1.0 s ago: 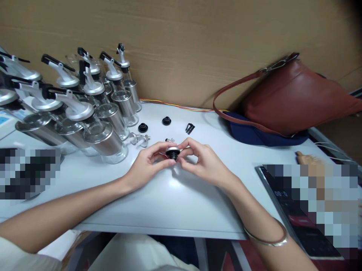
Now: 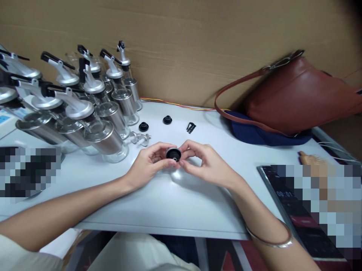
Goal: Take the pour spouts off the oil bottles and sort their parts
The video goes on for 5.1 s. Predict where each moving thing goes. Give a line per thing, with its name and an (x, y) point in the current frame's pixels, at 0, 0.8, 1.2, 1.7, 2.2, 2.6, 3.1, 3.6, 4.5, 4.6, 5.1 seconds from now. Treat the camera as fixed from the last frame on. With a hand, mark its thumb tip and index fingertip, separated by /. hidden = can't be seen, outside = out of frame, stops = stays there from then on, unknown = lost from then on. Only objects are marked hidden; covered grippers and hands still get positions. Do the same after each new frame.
silver pour spout with black stopper: (173, 154) (173, 156) (174, 156) (175, 158) (178, 152) (171, 151) (176, 148) (179, 149) (171, 157) (171, 158) (174, 164)
left hand: (177, 162)/(176, 151) (177, 163)/(178, 154) (177, 164)/(178, 154) (178, 167)/(179, 155) (175, 163)/(174, 150) (167, 158)/(175, 148) (165, 151)/(170, 145) (157, 144)/(160, 131) (173, 166)/(172, 152) (171, 166)/(174, 154) (170, 170)/(181, 162)
right hand: (181, 164)/(180, 160) (181, 164)/(181, 163) (179, 165)/(182, 163) (182, 165)/(182, 163) (183, 161)/(187, 155) (188, 146)/(184, 146) (188, 144)/(185, 145) (189, 144)/(186, 145) (179, 150)/(182, 157) (181, 149)/(184, 159) (180, 149)/(182, 155)

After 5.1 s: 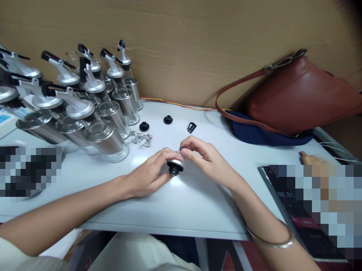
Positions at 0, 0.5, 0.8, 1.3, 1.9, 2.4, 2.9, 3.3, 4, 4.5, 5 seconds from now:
silver pour spout with black stopper: (175, 164) (172, 151) (171, 152) (171, 154) (171, 159) (161, 149) (161, 149) (165, 152) (167, 157) stops
black plastic spout lever: (193, 128) (193, 128) (193, 128) (193, 128) (193, 128) (193, 128) (199, 139) (196, 142) (175, 145) (172, 147) (172, 152)
left hand: (171, 170)/(182, 163) (172, 155)/(168, 147) (169, 153)/(167, 146) (176, 163)/(171, 144) (177, 168)/(173, 156) (167, 157)/(162, 144) (170, 152)/(171, 145) (165, 146)/(172, 152) (172, 150)/(168, 143) (171, 149)/(165, 147) (171, 150)/(166, 149)
right hand: (181, 149)/(183, 155) (182, 149)/(184, 154) (184, 148)/(185, 151) (183, 149)/(183, 152) (181, 150)/(181, 154) (194, 141)/(191, 137) (198, 143)/(200, 144) (205, 147)/(200, 148) (184, 149)/(180, 150) (179, 153)/(181, 158) (176, 156)/(172, 148)

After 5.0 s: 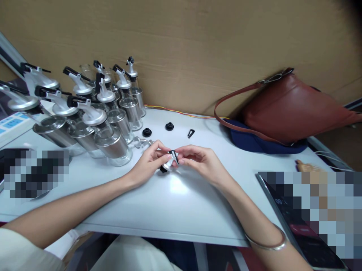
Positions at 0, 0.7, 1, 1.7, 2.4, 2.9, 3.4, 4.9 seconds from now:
silver pour spout with black stopper: (168, 163) (169, 167) (176, 160) (188, 157) (199, 146) (201, 143) (202, 142) (270, 173)
black plastic spout lever: (175, 157) (175, 158) (181, 150) (204, 153) (215, 141) (215, 137) (217, 132) hidden
left hand: (173, 155)/(168, 154) (175, 156)/(166, 157) (173, 159)/(172, 150) (122, 124)/(132, 107) (97, 77)/(103, 74) (104, 76)/(106, 74) (114, 84)/(103, 82) (193, 223)/(159, 216)
right hand: (178, 161)/(174, 154) (174, 176)/(168, 160) (175, 170)/(176, 153) (185, 165)/(203, 152) (199, 154)/(202, 138) (199, 151)/(201, 136) (204, 152)/(202, 133) (266, 187)/(298, 144)

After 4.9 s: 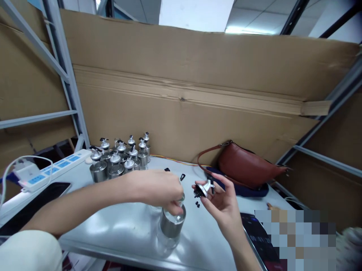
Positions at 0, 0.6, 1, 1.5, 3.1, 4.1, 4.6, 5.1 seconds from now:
silver pour spout with black stopper: (204, 189) (187, 183) (181, 182) (180, 187) (178, 197) (144, 122) (132, 96) (136, 118)
black plastic spout lever: (212, 184) (192, 175) (186, 172) (185, 178) (183, 194) (146, 117) (133, 90) (136, 115)
glass oil bottle with steel sleeve: (171, 224) (170, 210) (171, 202) (174, 199) (172, 207) (142, 138) (135, 119) (135, 133)
left hand: (177, 210)/(163, 207) (170, 207)/(172, 196) (170, 205)/(170, 188) (179, 204)/(175, 182) (177, 195)/(184, 204) unknown
right hand: (203, 195)/(210, 178) (189, 195)/(184, 184) (184, 191)/(180, 181) (179, 201)/(178, 185) (180, 208)/(173, 194) (197, 231)/(199, 210) unknown

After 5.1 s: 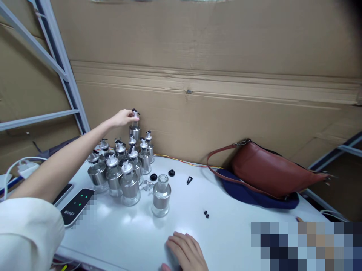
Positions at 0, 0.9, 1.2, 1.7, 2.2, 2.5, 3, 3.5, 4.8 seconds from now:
silver pour spout with black stopper: (135, 115) (133, 132) stops
black plastic spout lever: (136, 111) (133, 129) stops
glass oil bottle with steel sleeve: (161, 196) (161, 196) (161, 196) (159, 220) (134, 207) stops
silver pour spout body: (150, 187) (150, 187) (150, 187) (150, 187) (150, 187) (153, 188) (154, 188) (181, 202) (180, 204)
small black spout tip cap: (205, 213) (205, 213) (205, 213) (205, 213) (205, 213) (205, 213) (205, 213) hidden (199, 202)
left hand: (139, 121)/(136, 120) (141, 128)/(139, 123) (166, 174)/(170, 165) (164, 216)/(167, 206) (129, 212)/(147, 198) outside (186, 226)/(182, 228) (181, 215)/(174, 205) (181, 219)/(177, 205)

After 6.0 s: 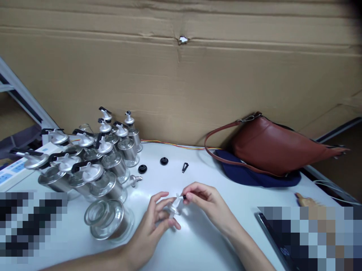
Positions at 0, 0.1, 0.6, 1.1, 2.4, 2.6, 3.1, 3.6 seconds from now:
silver pour spout body: (175, 206) (176, 206) (176, 215) (182, 217) (222, 202) (211, 198) (181, 194) (177, 199)
black ribbed rubber stopper: (164, 161) (164, 161) (164, 161) (164, 161) (189, 193) (182, 198) (176, 197) (174, 199)
left hand: (172, 215)/(166, 197) (173, 216)/(167, 198) (175, 224)/(170, 203) (172, 210)/(174, 198) (184, 191)/(181, 193) (180, 195)/(176, 200) (171, 191)/(170, 199) (171, 190)/(168, 197)
right hand: (185, 194)/(181, 194) (186, 194)/(176, 192) (189, 199)/(177, 205) (183, 197)/(180, 200) (218, 176)/(213, 182) (208, 176)/(206, 184) (188, 188)/(187, 190) (184, 198)/(184, 200)

